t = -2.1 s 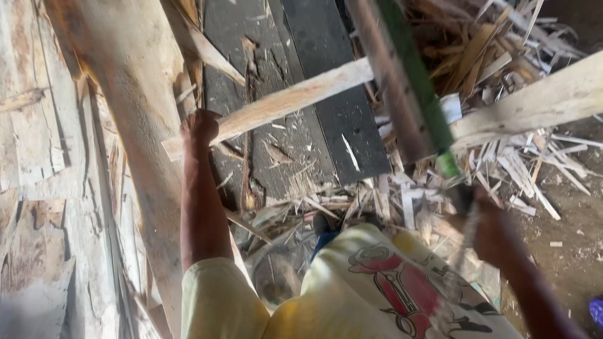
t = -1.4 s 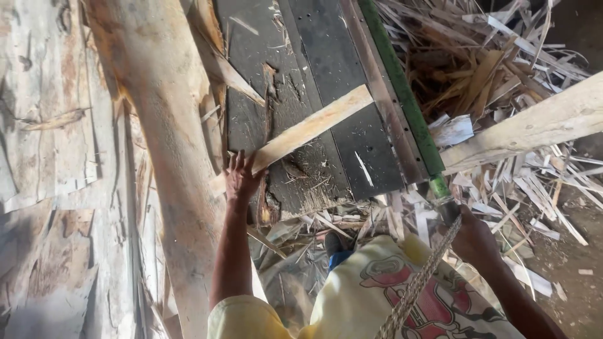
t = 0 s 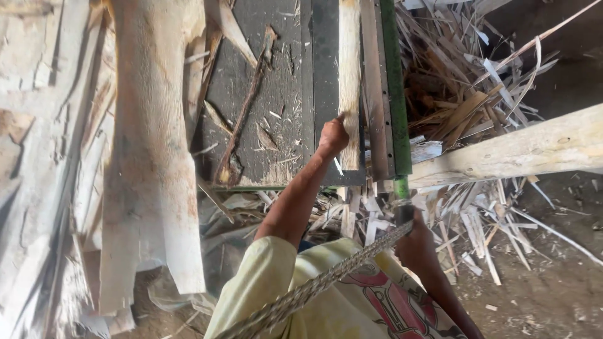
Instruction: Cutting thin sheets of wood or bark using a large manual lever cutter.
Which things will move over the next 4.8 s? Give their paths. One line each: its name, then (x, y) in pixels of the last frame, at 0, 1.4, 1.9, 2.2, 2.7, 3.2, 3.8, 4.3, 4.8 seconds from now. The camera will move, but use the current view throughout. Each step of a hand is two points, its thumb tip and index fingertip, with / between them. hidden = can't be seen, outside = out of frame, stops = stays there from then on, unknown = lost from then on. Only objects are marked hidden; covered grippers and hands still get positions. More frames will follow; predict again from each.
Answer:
narrow pale wood strip: (350, 75) (321, 118) (256, 142) (6, 172) outside stops
green cutter lever with blade: (391, 99) (380, 96) (404, 96) stops
wide tan veneer sheet with notched edge: (151, 122) (151, 122) (151, 122) (151, 122) (151, 122) (151, 127) (183, 140) (265, 150) (329, 145)
left hand: (340, 129)/(345, 114) (321, 177)/(319, 172) (295, 222)/(294, 211) (88, 217)/(98, 207) (115, 259)/(103, 249) (136, 254)/(129, 252) (178, 236)/(181, 235) (249, 252)/(253, 246) (311, 253)/(310, 242)
right hand: (402, 234)/(403, 210) (382, 228)/(390, 210) (395, 220)/(397, 214) (316, 239)/(313, 229) (229, 252)/(237, 237) (220, 259)/(223, 249) (245, 237)/(248, 216) (325, 244)/(329, 227) (370, 264)/(375, 243)

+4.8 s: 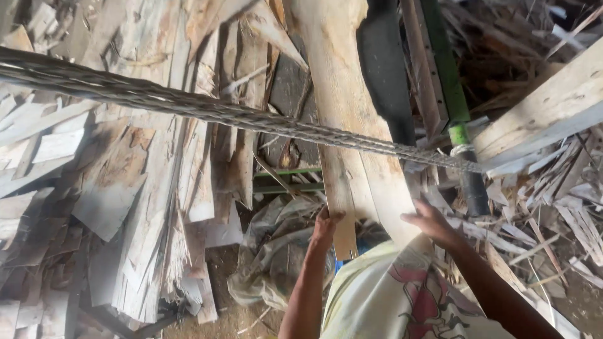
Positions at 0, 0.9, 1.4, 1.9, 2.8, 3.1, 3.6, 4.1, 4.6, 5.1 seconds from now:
green cutter lever with blade: (438, 66) (438, 66) (438, 66) (438, 66) (438, 66) (438, 66) (426, 60) (421, 60) (425, 63) (426, 69)
wide tan veneer sheet with notched edge: (349, 108) (345, 110) (347, 92) (343, 88) (351, 85) (357, 93) (362, 91) (360, 87) (360, 91) (354, 81)
left hand: (343, 213)/(342, 205) (342, 202)/(343, 197) (347, 199)/(346, 198) (347, 186)/(357, 179) (346, 190)/(343, 190) (349, 195)/(346, 188) (339, 199)/(347, 200) (354, 201)/(353, 192) (350, 207)/(350, 195) (353, 200)/(351, 190)
right hand: (401, 218)/(409, 204) (425, 222)/(419, 210) (395, 202)/(400, 188) (342, 204)/(346, 190) (407, 212)/(418, 217) (415, 219)/(427, 210) (443, 190)/(449, 165) (439, 187)/(445, 160) (436, 188)/(441, 165) (442, 193)/(440, 168)

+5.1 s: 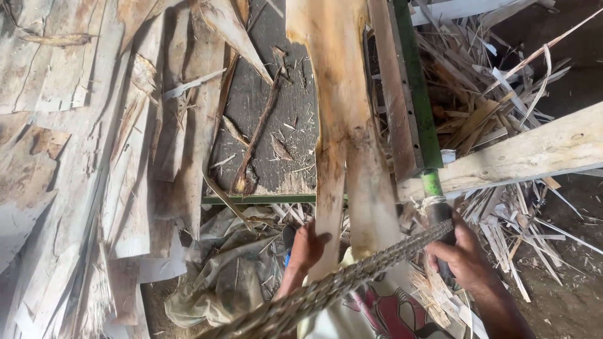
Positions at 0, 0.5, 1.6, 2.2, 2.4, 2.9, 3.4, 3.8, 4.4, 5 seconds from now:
green cutter lever with blade: (408, 94) (410, 89) (408, 107) (414, 106) (410, 96) (408, 90) (415, 94) (416, 87) (414, 89) (407, 98)
wide tan veneer sheet with notched edge: (344, 113) (347, 114) (316, 125) (274, 144) (278, 128) (290, 130) (335, 105) (333, 110) (356, 116) (346, 112)
left hand: (332, 239)/(329, 226) (328, 229)/(323, 216) (253, 222)/(246, 206) (184, 231)/(186, 215) (194, 235)/(195, 222) (163, 251)/(182, 239) (287, 221)/(298, 223) (287, 221)/(294, 215) (343, 239)/(344, 234) (335, 219)/(333, 210)
right hand: (430, 247)/(427, 216) (430, 245)/(430, 214) (426, 237)/(429, 209) (442, 231)/(445, 218) (444, 229)/(446, 212) (434, 240)/(441, 208) (438, 244)/(441, 207) (435, 244)/(441, 208) (434, 248)/(446, 213) (435, 246)/(439, 212)

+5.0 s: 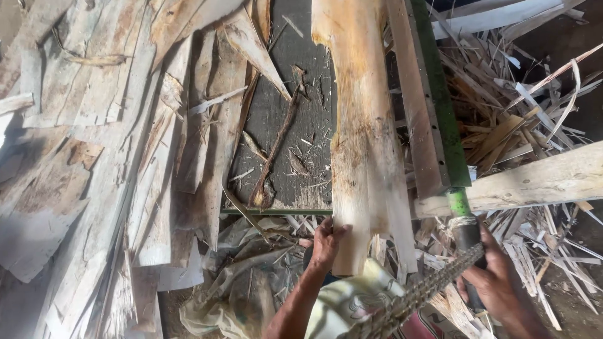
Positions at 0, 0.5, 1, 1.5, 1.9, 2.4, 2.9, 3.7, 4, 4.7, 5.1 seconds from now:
green cutter lever with blade: (429, 104) (421, 108) (406, 115) (424, 119) (435, 109) (435, 109) (435, 109) (435, 109) (435, 109) (436, 102) (440, 98)
wide tan veneer sheet with notched edge: (363, 118) (362, 108) (362, 101) (355, 117) (353, 117) (352, 114) (354, 112) (341, 104) (336, 114) (333, 110) (354, 106)
left hand: (348, 225)/(346, 216) (346, 200)/(343, 197) (346, 191)/(343, 187) (333, 215)/(331, 211) (325, 233)/(323, 223) (316, 249)/(317, 243) (337, 241)/(337, 228) (332, 190)/(334, 187) (336, 191)/(334, 185) (331, 178)/(329, 170) (352, 184)/(354, 163)
right hand: (454, 258)/(458, 222) (443, 266)/(457, 221) (409, 252)/(422, 231) (436, 255)/(444, 229) (406, 256)/(397, 255) (363, 224)/(370, 218) (364, 210)/(382, 186) (341, 239)/(345, 210) (412, 256)/(415, 262) (443, 253)/(444, 228) (447, 258)/(448, 230)

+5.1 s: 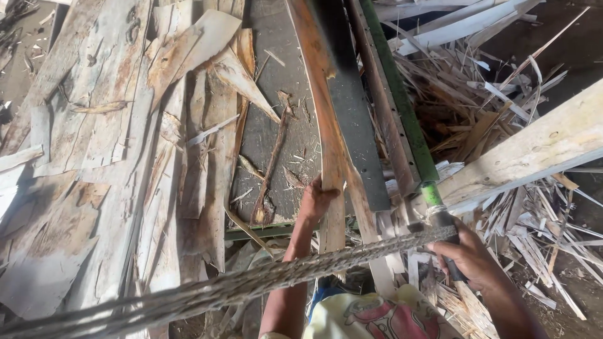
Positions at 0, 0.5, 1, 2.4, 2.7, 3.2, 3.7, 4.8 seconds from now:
green cutter lever with blade: (393, 104) (392, 105) (389, 102) (391, 124) (391, 125) (389, 131) (394, 131) (391, 121)
wide tan veneer sheet with notched edge: (325, 122) (326, 120) (330, 127) (293, 122) (213, 132) (216, 174) (216, 173) (218, 180)
left hand: (337, 193)/(335, 174) (328, 189)/(326, 173) (331, 187)/(327, 171) (281, 120)/(280, 119) (246, 145)/(242, 149) (276, 170)/(276, 171) (281, 170)/(283, 172) (285, 176)/(283, 175)
right hand: (432, 247)/(431, 221) (435, 244)/(436, 220) (435, 239)/(435, 216) (418, 235)/(424, 223) (419, 235)/(426, 224) (418, 240)/(425, 227) (424, 240)/(437, 227) (413, 238)/(419, 228)

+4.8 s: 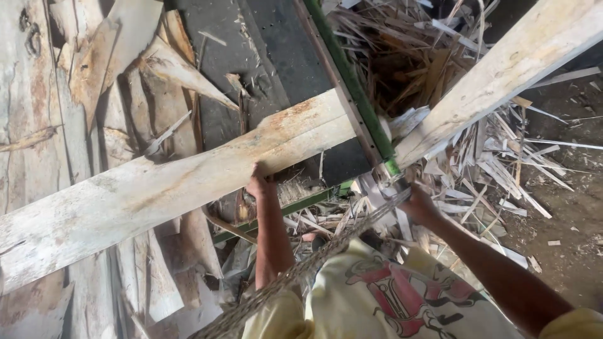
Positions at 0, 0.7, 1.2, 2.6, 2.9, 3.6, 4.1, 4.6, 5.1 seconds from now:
green cutter lever with blade: (351, 85) (360, 102) (358, 100) (358, 100) (358, 100) (358, 100) (358, 100) hidden hidden
wide tan veneer sheet with notched edge: (179, 186) (176, 192) (183, 203) (189, 195) (185, 199) (197, 194) (214, 198) (173, 195) (27, 269)
left hand: (253, 165)/(250, 165) (243, 190)/(243, 187) (240, 211)/(239, 207) (242, 223)/(252, 218) (246, 229)/(256, 222) (261, 227)/(264, 220) (250, 222)/(245, 216) (222, 230)/(214, 223) outside
right hand: (394, 200)/(398, 188) (422, 197)/(408, 185) (376, 215)/(376, 212) (318, 200)/(316, 184) (296, 194)/(295, 191) (295, 194)/(297, 190) (366, 217)/(364, 193) (342, 203)/(340, 199) (214, 213)/(212, 205)

